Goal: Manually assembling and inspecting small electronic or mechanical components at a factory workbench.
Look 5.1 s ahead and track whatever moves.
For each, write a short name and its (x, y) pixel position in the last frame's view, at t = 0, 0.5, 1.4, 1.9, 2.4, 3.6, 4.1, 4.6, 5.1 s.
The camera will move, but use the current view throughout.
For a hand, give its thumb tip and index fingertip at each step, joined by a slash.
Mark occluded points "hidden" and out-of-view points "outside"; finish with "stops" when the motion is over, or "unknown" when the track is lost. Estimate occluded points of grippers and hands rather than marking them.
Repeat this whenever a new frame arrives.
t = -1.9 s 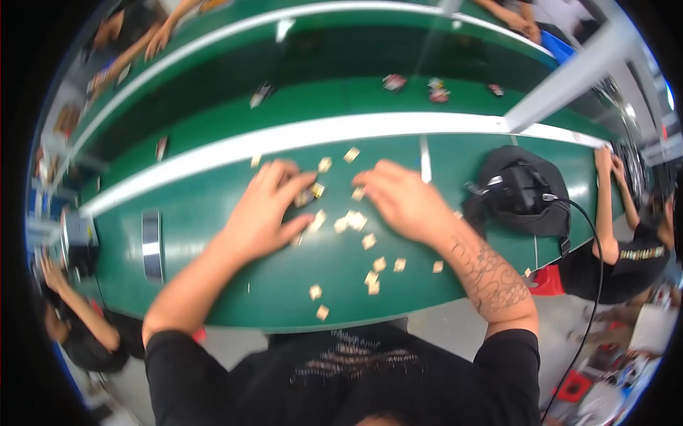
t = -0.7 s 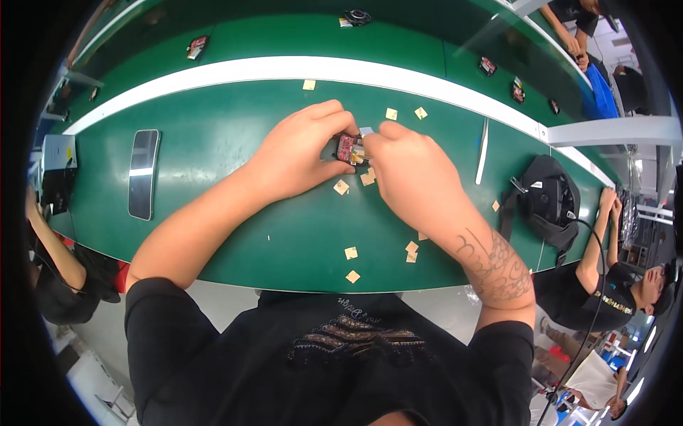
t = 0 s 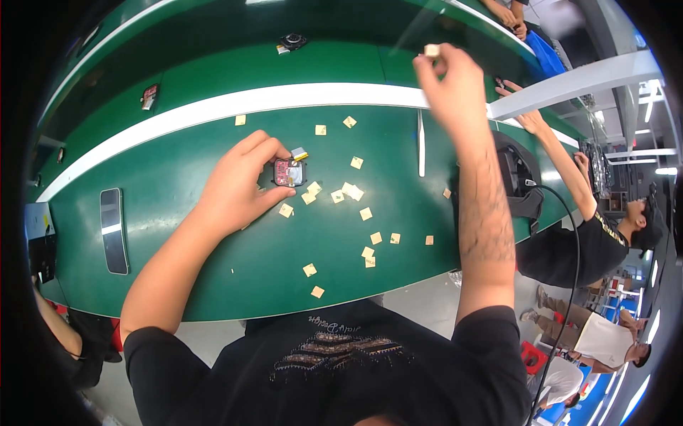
open smartwatch case with battery: (289, 171) (297, 172) (294, 192) (297, 194) (286, 155) (298, 190) (297, 185) (299, 183) (298, 191)
small tan paper square: (431, 50) (395, 81) (320, 157) hidden hidden hidden hidden hidden hidden
left hand: (288, 194)/(283, 162) (296, 191)/(289, 160) (279, 211)/(287, 178) (283, 212)/(290, 179) (263, 172)/(288, 165) (289, 208)/(295, 172) (288, 204)/(291, 187) (289, 203)/(290, 189) (290, 204)/(288, 184)
right hand: (418, 65)/(428, 58) (463, 74)/(470, 73) (324, 163)/(329, 157) (306, 183)/(301, 170) (326, 140)/(313, 133) (316, 182)/(310, 173) (324, 183)/(312, 167) (309, 183)/(303, 174) (311, 187)/(304, 174)

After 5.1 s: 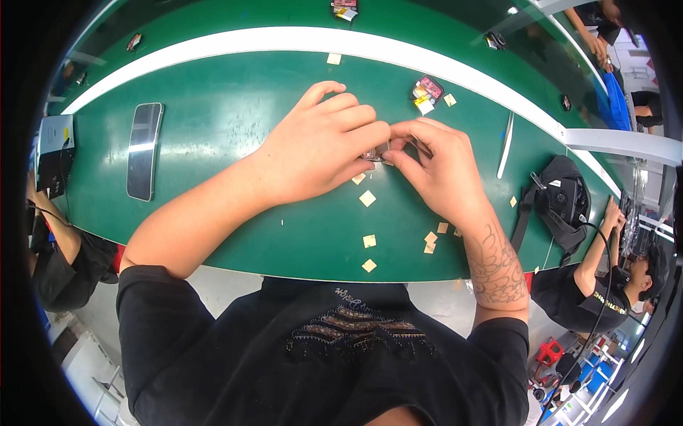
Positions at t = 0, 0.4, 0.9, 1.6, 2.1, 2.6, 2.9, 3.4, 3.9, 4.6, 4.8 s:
open smartwatch case with battery: (377, 152) (376, 153) (386, 149) (402, 149) (408, 121) (405, 7) (451, 27) stops
open smartwatch case with battery: (427, 93) (427, 93) (427, 93) (427, 93) (427, 93) (416, 101) (426, 99) stops
open smartwatch case with battery: (495, 42) (495, 42) (495, 42) (495, 42) (495, 42) (495, 42) (495, 42) (559, 84) (549, 72) (437, 155) (414, 151)
left hand: (363, 164)/(371, 142) (364, 167)/(374, 141) (364, 167)/(375, 152) (371, 160)/(386, 135) (366, 118)/(367, 107) (360, 2)/outside (389, 15)/(413, 1) (515, 69)/(533, 60) (512, 46)/(508, 44) (349, 126)/(375, 96) (342, 155)/(376, 106)
right hand: (393, 153)/(389, 136) (393, 151)/(388, 136) (400, 145)/(398, 136) (390, 155)/(390, 147) (393, 145)/(392, 123) (432, 93)/(413, 91) (447, 90)/(427, 86) (506, 98)/(487, 93) (513, 98)/(494, 90) (470, 95)/(451, 74) (447, 108)/(433, 87)

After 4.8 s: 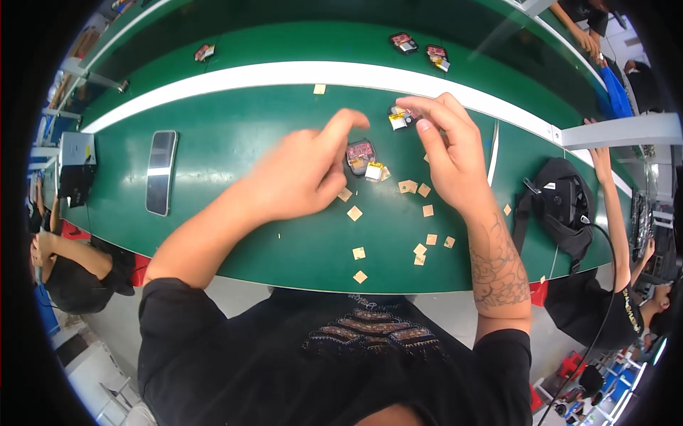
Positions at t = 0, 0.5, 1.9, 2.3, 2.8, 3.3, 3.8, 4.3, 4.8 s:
open smartwatch case with battery: (362, 158) (369, 162) (365, 159) (368, 164) (381, 165) (367, 162) (363, 167) (361, 164) (358, 164)
metal tweezers: hidden (391, 169) (413, 152) (409, 154) (405, 156) (401, 159) (394, 161) (398, 159) (393, 162)
small tan paper square: hidden (376, 168) (413, 108) stops
left hand: (330, 173)/(358, 128) (352, 179)/(383, 124) (350, 175)/(372, 129) (360, 183)/(376, 143) (355, 185)/(363, 172) (349, 180)/(364, 167) (349, 179)/(358, 162) (349, 179)/(362, 155) (352, 181)/(362, 149)
right hand: (421, 121)/(405, 103) (400, 174)/(400, 165) (401, 170)/(396, 151) (393, 178)/(384, 162) (398, 173)/(389, 156) (392, 164)/(381, 150) (378, 165)/(371, 152) (379, 167)/(374, 152) (379, 166)/(375, 157)

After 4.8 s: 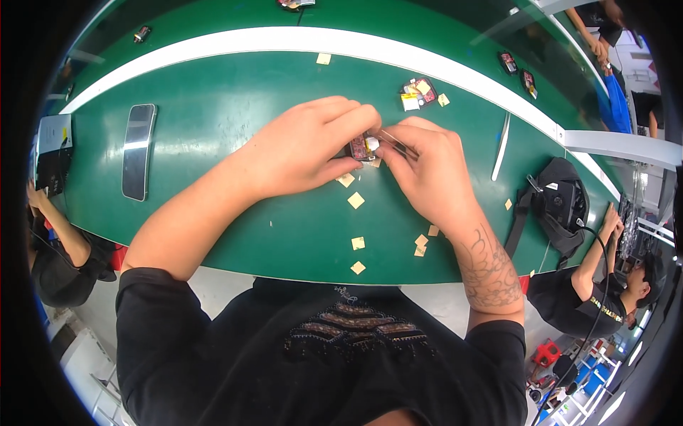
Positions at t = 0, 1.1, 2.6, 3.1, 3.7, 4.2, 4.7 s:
open smartwatch case with battery: (365, 147) (414, 125) (544, 83) stops
open smartwatch case with battery: (528, 83) (528, 83) (446, 74) (365, 161) stops
left hand: (353, 163)/(369, 129) (344, 132)/(352, 121) (422, 70)/(458, 63) (376, 300)/(446, 242) (624, 318)/(610, 277) (633, 221)/(604, 180) (553, 412)/(469, 225)
right hand: (383, 149)/(379, 138) (401, 112)/(405, 97) (507, 93)/(498, 99) (471, 92)/(463, 98) (482, 98)/(476, 101) (468, 83)/(462, 87) (470, 98)/(465, 99)

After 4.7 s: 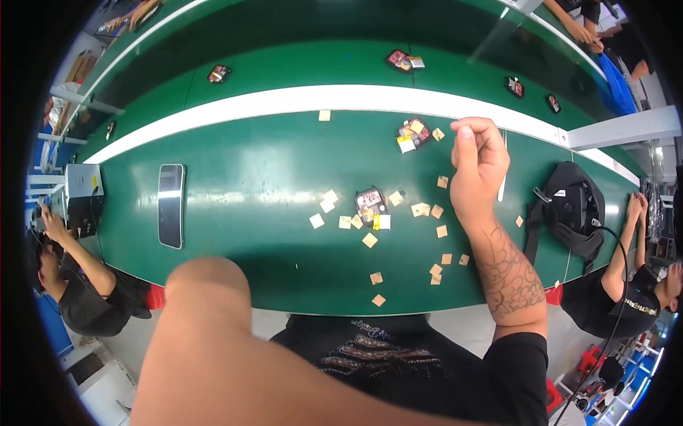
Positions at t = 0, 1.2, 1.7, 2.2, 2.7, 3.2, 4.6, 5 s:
open smartwatch case with battery: (371, 206) (362, 189) (366, 198) (370, 200) (362, 197) (361, 188) (361, 199) (357, 199)
metal tweezers: hidden (394, 189) (384, 201) (387, 201) (410, 190) (418, 171) (395, 191) (404, 188)
left hand: (403, 396)/(355, 261) (354, 205)/(377, 157) (357, 213)/(381, 173) (358, 214)/(382, 179) (351, 216)/(366, 178) (352, 207)/(363, 169) (353, 211)/(358, 191) (355, 210)/(357, 188)
right hand: (457, 127)/(452, 129) (410, 193)/(406, 184) (403, 209)/(395, 197) (403, 206)/(396, 197) (400, 195)/(397, 192) (395, 186)/(394, 168) (382, 195)/(372, 179) (380, 199)/(376, 182)

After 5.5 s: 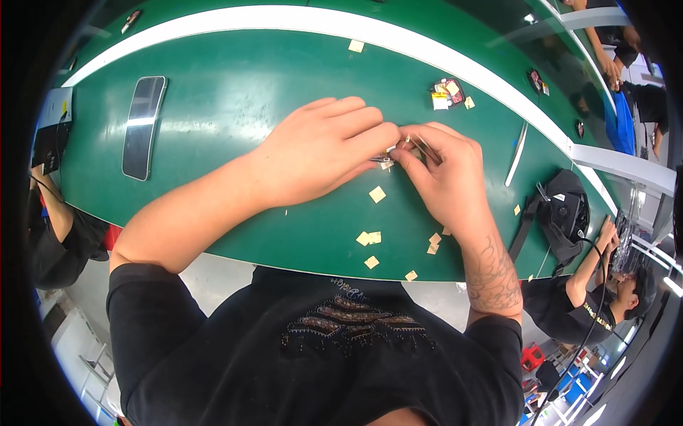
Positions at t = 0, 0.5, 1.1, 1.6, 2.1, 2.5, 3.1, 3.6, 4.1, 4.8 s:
open smartwatch case with battery: (385, 153) (394, 151) (395, 145) (521, 60) (480, 31) stops
open smartwatch case with battery: (537, 82) (537, 82) (537, 82) (537, 82) (582, 125) (609, 143) (416, 139) (387, 142) (390, 143) (382, 137)
metal tweezers: (426, 150) (439, 137) hidden hidden hidden hidden (411, 123) (392, 148) (393, 151) (432, 147)
left hand: (368, 164)/(384, 137) (364, 165)/(375, 146) (344, 151)/(342, 141) (468, 39)/(486, 33) (536, 101)/(558, 95) (532, 94)/(556, 87) (358, 140)/(397, 92) (363, 151)/(412, 106) (371, 160)/(416, 113) (362, 159)/(403, 101)
right hand: (397, 154)/(396, 137) (406, 138)/(405, 123) (394, 129)/(400, 109) (381, 118)/(387, 110) (373, 127)/(365, 116) (368, 155)/(369, 147) (418, 136)/(403, 120) (405, 162)/(406, 150) (408, 164)/(407, 151) (411, 151)/(415, 137)

